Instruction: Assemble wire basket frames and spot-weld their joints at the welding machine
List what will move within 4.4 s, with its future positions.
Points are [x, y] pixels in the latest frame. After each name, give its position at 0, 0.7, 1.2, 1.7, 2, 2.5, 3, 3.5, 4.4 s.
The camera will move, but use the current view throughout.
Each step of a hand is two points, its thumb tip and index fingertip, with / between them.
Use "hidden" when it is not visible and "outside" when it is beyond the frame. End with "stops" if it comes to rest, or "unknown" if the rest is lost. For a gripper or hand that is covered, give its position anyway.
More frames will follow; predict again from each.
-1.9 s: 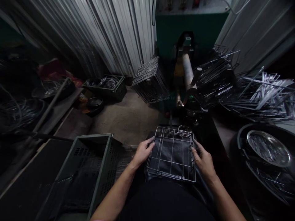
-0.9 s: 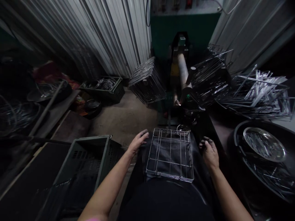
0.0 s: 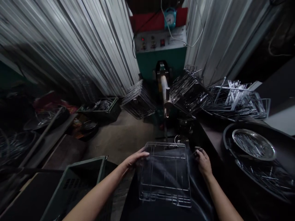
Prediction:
rectangular wire basket: [166, 173] [139, 152] [150, 140] [154, 135] [153, 134] [152, 130] [154, 129] [156, 126] [160, 127]
left hand: [148, 154]/[149, 148] [156, 161]/[151, 135] [162, 149]/[161, 128] [164, 141]/[166, 123] [161, 139]/[164, 122] [161, 134]/[164, 118] [162, 132]/[164, 117] [162, 127]/[164, 113] [162, 122]/[161, 109]
right hand: [196, 150]/[194, 149] [187, 162]/[183, 153] [168, 141]/[169, 142] [170, 138]/[167, 134] [168, 137]/[165, 134] [166, 131]/[164, 130] [168, 129]/[165, 128] [168, 123]/[165, 122] [179, 130]/[178, 128]

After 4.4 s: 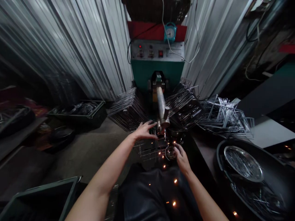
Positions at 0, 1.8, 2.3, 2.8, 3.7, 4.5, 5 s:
rectangular wire basket: [152, 144] hidden [165, 166] [160, 164] [163, 162] [164, 156] [160, 158]
small bent wire piece: hidden hidden hidden hidden hidden [168, 156] [165, 161]

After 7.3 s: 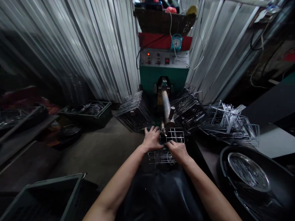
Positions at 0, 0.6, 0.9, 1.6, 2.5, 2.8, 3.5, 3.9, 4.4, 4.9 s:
rectangular wire basket: [165, 145] [164, 139] [163, 139] [167, 149] [164, 147] [162, 151] [151, 158] [146, 157] [147, 151] [148, 147]
small bent wire piece: [165, 144] [167, 135] [168, 136] [169, 151] hidden hidden hidden hidden hidden hidden
left hand: [162, 146]/[162, 134] [162, 138]/[161, 128] [163, 138]/[161, 128] [164, 152]/[163, 138] [156, 154]/[145, 136] [153, 154]/[146, 137] [161, 170]/[162, 146] [159, 164]/[162, 142] [156, 161]/[160, 141] [159, 153]/[162, 135]
right hand: [169, 146]/[166, 146] [172, 137]/[169, 136] [171, 136]/[169, 136] [176, 152]/[171, 149] [191, 177]/[190, 173] [186, 189]/[182, 186] [168, 159]/[171, 161] [166, 167]/[163, 159] [164, 159]/[160, 156] [165, 151]/[163, 151]

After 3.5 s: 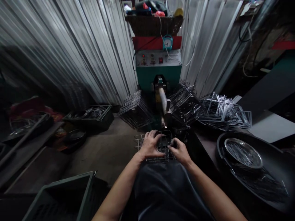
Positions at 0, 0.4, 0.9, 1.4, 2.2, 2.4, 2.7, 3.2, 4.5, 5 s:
rectangular wire basket: [154, 147] [150, 146] [150, 141] [151, 139] [154, 135] [153, 133] [154, 133] [155, 134] [168, 143] [171, 143]
left hand: [163, 155]/[163, 136] [162, 151]/[163, 133] [159, 150]/[161, 132] [161, 143]/[162, 128] [162, 137]/[162, 123] [163, 132]/[162, 121] [163, 131]/[162, 120] [151, 136]/[149, 122] [162, 148]/[161, 135] [167, 149]/[163, 135]
right hand: [169, 146]/[171, 147] [168, 152]/[165, 146] [165, 146]/[162, 144] [166, 140]/[164, 140] [167, 136]/[166, 132] [173, 141]/[172, 140] [181, 145]/[177, 145] [185, 164]/[182, 162] [234, 155]/[236, 157] [238, 162]/[239, 161]

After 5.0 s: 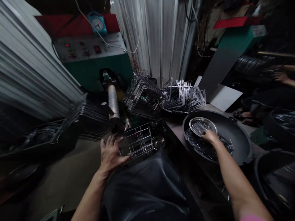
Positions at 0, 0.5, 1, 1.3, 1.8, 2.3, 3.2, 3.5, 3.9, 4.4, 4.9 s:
rectangular wire basket: [134, 144] [129, 147] [133, 145] [129, 148] [128, 152] [124, 151] [124, 149] [127, 148] [127, 147] [128, 147] [128, 142]
small bent wire piece: [203, 133] [177, 139] [138, 149] [132, 148] [132, 157] [126, 156] [135, 152] [137, 150] [131, 149] [128, 151] [128, 145]
left hand: [129, 152]/[122, 139] [124, 155]/[116, 140] [131, 156]/[125, 138] [129, 157]/[123, 140] [128, 160]/[121, 144] [125, 158]/[118, 142] [121, 158]/[113, 141] [125, 157]/[119, 140] [126, 157]/[121, 140] [124, 155]/[119, 138] [123, 150]/[119, 134]
right hand: [201, 136]/[202, 135] [203, 141]/[200, 144] [143, 151]/[138, 150] [138, 151]/[132, 149] [133, 157]/[132, 156] [127, 156]/[126, 155] [165, 167]/[158, 162] [146, 152]/[140, 150] [136, 153]/[132, 153] [133, 151]/[130, 151] [132, 146]/[129, 147]

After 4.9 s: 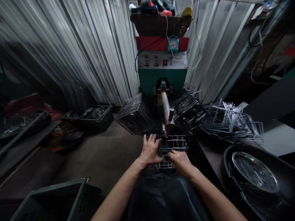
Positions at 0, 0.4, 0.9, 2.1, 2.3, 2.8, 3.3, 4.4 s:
rectangular wire basket: [167, 152] [167, 150] [166, 146] [164, 139] [165, 139] [150, 159] [149, 156] [149, 151]
small bent wire piece: [166, 155] [167, 151] [166, 143] hidden hidden hidden hidden hidden
left hand: [162, 159]/[161, 140] [163, 154]/[162, 138] [164, 146]/[161, 132] [156, 144]/[144, 126] [154, 143]/[147, 129] [162, 169]/[162, 145] [161, 165]/[163, 143] [159, 155]/[162, 136]
right hand: [171, 158]/[166, 158] [171, 153]/[167, 152] [171, 146]/[167, 142] [189, 179]/[181, 174] [188, 184]/[181, 181] [169, 159]/[172, 159] [169, 164]/[165, 158] [166, 153]/[164, 152]

